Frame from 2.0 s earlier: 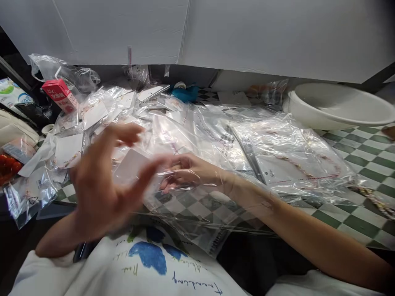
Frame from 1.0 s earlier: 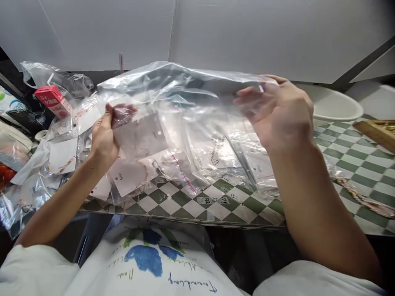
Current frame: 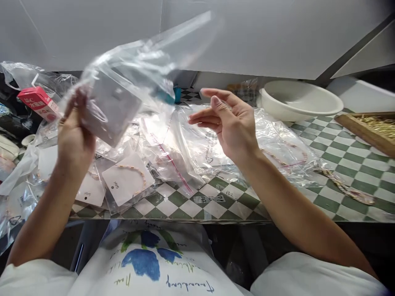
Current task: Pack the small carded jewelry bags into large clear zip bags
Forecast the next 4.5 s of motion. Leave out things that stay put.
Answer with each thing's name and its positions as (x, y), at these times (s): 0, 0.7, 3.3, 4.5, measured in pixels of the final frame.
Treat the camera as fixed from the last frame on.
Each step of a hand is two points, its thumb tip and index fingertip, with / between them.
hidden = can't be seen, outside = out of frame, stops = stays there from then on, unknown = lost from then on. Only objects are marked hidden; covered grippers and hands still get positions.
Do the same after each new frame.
large clear plastic bag with warning print: (133, 78) (120, 78) (185, 129) (180, 142)
small bagged jewelry card: (111, 107) (102, 104) (145, 155) (148, 162)
small bagged jewelry card: (128, 179) (127, 204) (232, 142) (190, 137)
left hand: (81, 102)/(83, 94) (70, 98)/(66, 90) (141, 132)/(132, 104) (146, 137)/(148, 135)
right hand: (201, 103)/(195, 100) (127, 206)/(126, 170) (247, 136)/(243, 139) (203, 141)/(206, 141)

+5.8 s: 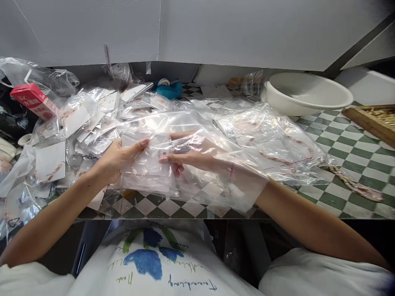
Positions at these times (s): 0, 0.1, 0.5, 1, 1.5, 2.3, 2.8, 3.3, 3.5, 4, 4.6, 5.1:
large clear plastic bag with warning print: (188, 160) (190, 155) (91, 62) (114, 64) (130, 75) (164, 91) (208, 132) (185, 137) (184, 140) (184, 150) (191, 144) (178, 140)
small bagged jewelry card: (154, 155) (153, 150) (91, 111) (96, 113) (108, 116) (118, 126) (140, 139) (143, 156) (146, 162) hidden hidden hidden
small bagged jewelry card: hidden hidden (128, 131) (129, 134) (160, 133) (203, 111) (277, 139) (189, 137) (160, 137) (154, 139) (155, 145) (151, 139)
left hand: (152, 137)/(145, 149) (144, 131)/(139, 142) (45, 91)/(62, 82) (56, 92)/(73, 82) (71, 95)/(86, 92) (87, 97)/(103, 95) (129, 121)/(128, 125) (145, 129)/(137, 141) (150, 130)/(143, 143) (157, 136)/(149, 142) (142, 127)/(152, 136) (129, 122)/(148, 130)
right hand: (160, 161)/(165, 164) (166, 155)/(165, 152) (135, 121)/(141, 113) (117, 125)/(133, 123) (172, 115)/(171, 115) (212, 99)/(216, 101) (244, 103)/(244, 109) unknown

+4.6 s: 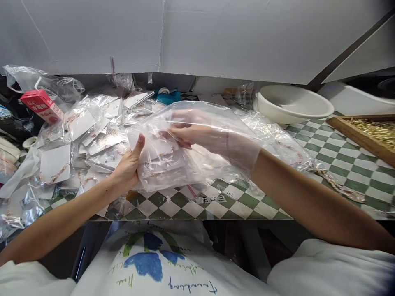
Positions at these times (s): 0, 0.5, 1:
large clear plastic bag with warning print: (191, 148) (179, 144) (173, 146)
left hand: (146, 131)/(155, 140) (134, 127)/(150, 135) (144, 133)/(145, 140)
right hand: (157, 135)/(172, 142) (144, 138)/(152, 132) unknown

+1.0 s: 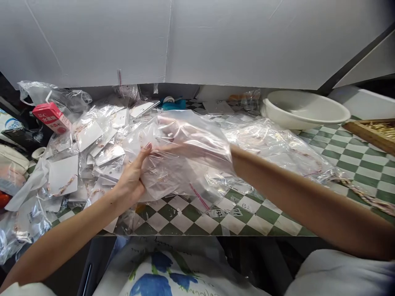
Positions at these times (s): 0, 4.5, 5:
large clear plastic bag with warning print: (182, 156) (167, 179) (164, 182)
left hand: (152, 143)/(152, 149) (198, 187)/(193, 158) (193, 191)/(209, 170)

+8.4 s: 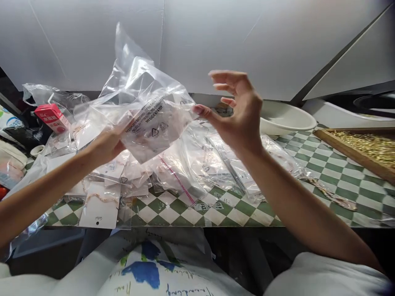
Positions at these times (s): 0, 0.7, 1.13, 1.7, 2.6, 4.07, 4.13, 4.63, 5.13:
large clear plastic bag with warning print: (148, 103) (185, 111) (174, 165) (167, 163) (164, 167) (154, 154) (154, 155) (157, 159) (161, 164)
left hand: (136, 118)/(142, 120) (141, 106)/(142, 111) (152, 137)/(157, 138) (149, 138)/(152, 134) (140, 121)/(139, 120) (124, 118)/(124, 115) (124, 116)/(124, 113) (125, 143)/(126, 142) (122, 157)/(125, 150)
right hand: (190, 114)/(195, 91) (227, 85)/(223, 94) (220, 101)/(202, 113) (138, 102)/(148, 102) (149, 110)/(151, 103) (235, 100)/(215, 121) (200, 123)/(193, 136) (181, 140)/(184, 141) (207, 158)/(200, 152)

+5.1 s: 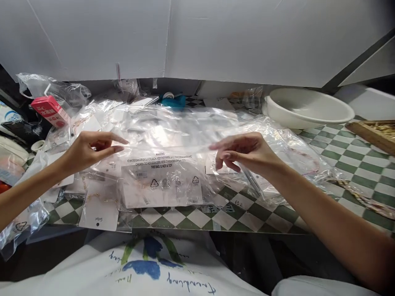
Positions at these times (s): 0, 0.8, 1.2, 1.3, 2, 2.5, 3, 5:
large clear plastic bag with warning print: (165, 163) (172, 181) (171, 183) (172, 186) (166, 183) (165, 179) (162, 183) (306, 120)
left hand: (122, 154)/(125, 146) (124, 171)/(123, 159) (122, 171)/(120, 151) (124, 179)/(121, 151) (126, 188)/(120, 155) (165, 207)/(171, 164) (161, 209)/(167, 163) (141, 167)/(139, 141)
right hand: (219, 156)/(211, 150) (209, 153)/(208, 170) (215, 163)/(201, 155) (217, 171)/(205, 157) (204, 197)/(205, 175) (165, 194)/(163, 160) (166, 194)/(164, 159) (290, 147)/(281, 118)

